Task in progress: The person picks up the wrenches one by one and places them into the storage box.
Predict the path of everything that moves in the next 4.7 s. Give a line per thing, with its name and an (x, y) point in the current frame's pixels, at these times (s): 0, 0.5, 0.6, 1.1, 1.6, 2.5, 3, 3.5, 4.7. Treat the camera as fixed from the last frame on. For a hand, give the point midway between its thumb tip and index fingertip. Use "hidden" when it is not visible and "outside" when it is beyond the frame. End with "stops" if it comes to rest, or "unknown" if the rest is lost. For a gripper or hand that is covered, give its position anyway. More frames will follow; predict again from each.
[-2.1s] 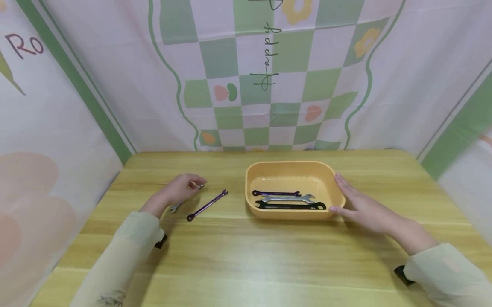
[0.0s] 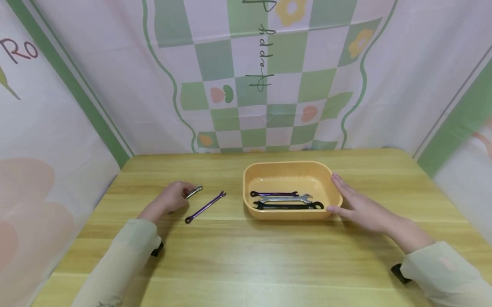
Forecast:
small silver wrench: (185, 198) (186, 197) (186, 197) (186, 197) (185, 197) (184, 197) (184, 197) (185, 195) (202, 182)
left hand: (201, 196) (201, 196) (201, 196) (201, 196) (201, 196) (201, 196) (201, 197) (201, 193) (218, 183)

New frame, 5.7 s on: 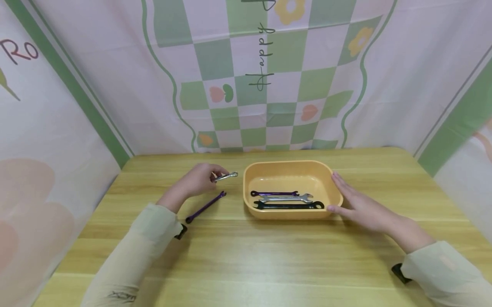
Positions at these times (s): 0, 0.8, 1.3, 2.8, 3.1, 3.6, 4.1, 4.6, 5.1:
small silver wrench: (216, 180) (235, 177) (246, 175) (276, 176) (279, 177) (282, 178) (283, 183) (281, 187) (280, 187)
left hand: (232, 179) (251, 177) (261, 176) (290, 177) (293, 178) (297, 179) (300, 184) (299, 186) (296, 187)

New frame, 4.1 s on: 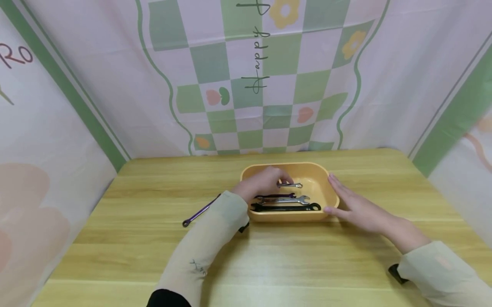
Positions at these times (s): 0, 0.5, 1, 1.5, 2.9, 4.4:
left hand: (296, 185) (296, 188) (292, 188) (290, 189) (291, 188) (281, 168)

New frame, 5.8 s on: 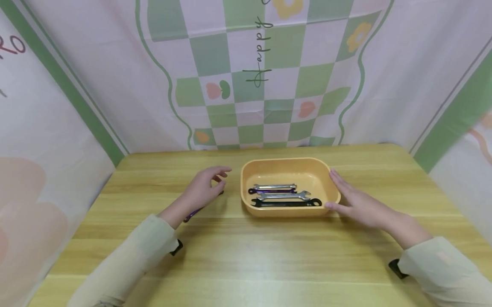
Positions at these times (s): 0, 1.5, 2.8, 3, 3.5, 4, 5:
purple wrench: (195, 211) (204, 205) (204, 204) (204, 203) (204, 202) (202, 201) (206, 191)
left hand: (239, 175) (221, 199) (219, 202) (219, 202) (219, 204) (218, 202) (220, 192)

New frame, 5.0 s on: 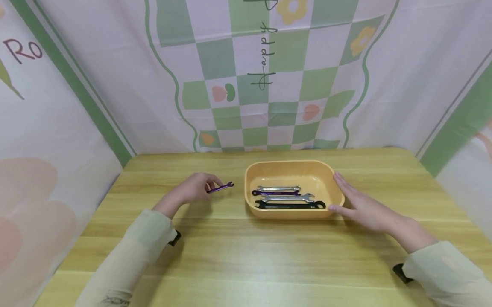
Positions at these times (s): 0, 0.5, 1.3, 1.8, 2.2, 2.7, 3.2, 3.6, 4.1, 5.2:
purple wrench: (211, 191) (216, 186) (228, 181) (242, 178) (253, 177) (262, 178) (271, 178) (279, 180) (286, 181) (283, 179)
left hand: (225, 192) (230, 188) (242, 182) (257, 179) (266, 179) (278, 181) (285, 180) (292, 182) (300, 184) (299, 183)

